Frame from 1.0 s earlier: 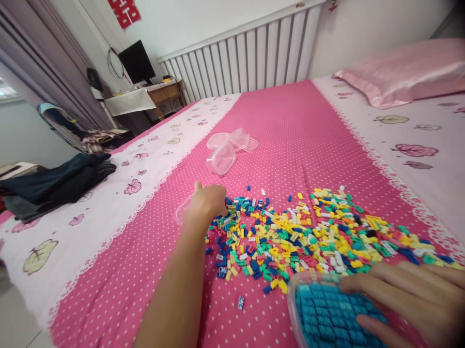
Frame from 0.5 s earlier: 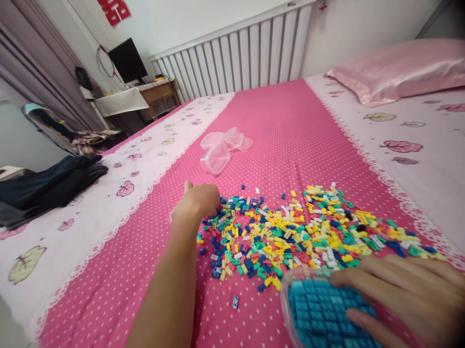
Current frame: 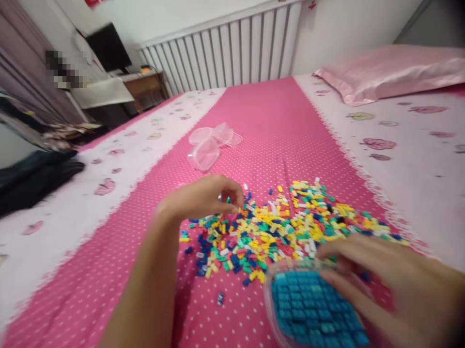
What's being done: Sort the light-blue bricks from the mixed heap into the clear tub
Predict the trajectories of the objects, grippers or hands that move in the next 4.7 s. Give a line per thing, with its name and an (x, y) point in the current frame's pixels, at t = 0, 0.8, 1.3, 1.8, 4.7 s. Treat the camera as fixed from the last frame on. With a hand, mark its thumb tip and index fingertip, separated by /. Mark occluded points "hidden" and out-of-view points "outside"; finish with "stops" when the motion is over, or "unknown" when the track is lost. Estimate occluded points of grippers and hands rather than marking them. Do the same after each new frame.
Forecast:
small light-blue brick: (228, 200) (350, 260) (351, 318) hidden hidden
left hand: (236, 210)/(235, 210) (349, 259)/(333, 241) (314, 292)/(325, 275) (320, 248)/(320, 263) (305, 226)/(302, 224)

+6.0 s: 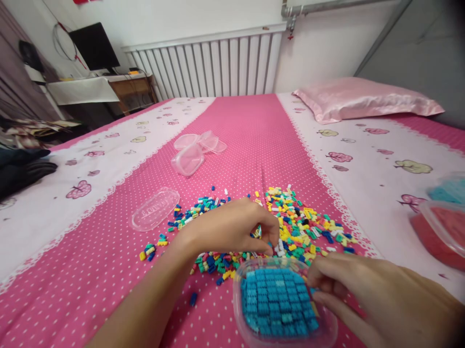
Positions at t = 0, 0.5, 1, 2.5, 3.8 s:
left hand: (269, 250)/(271, 251) (267, 251)/(280, 261) (265, 250)/(276, 256) (263, 249)/(273, 252) (262, 247)/(268, 250)

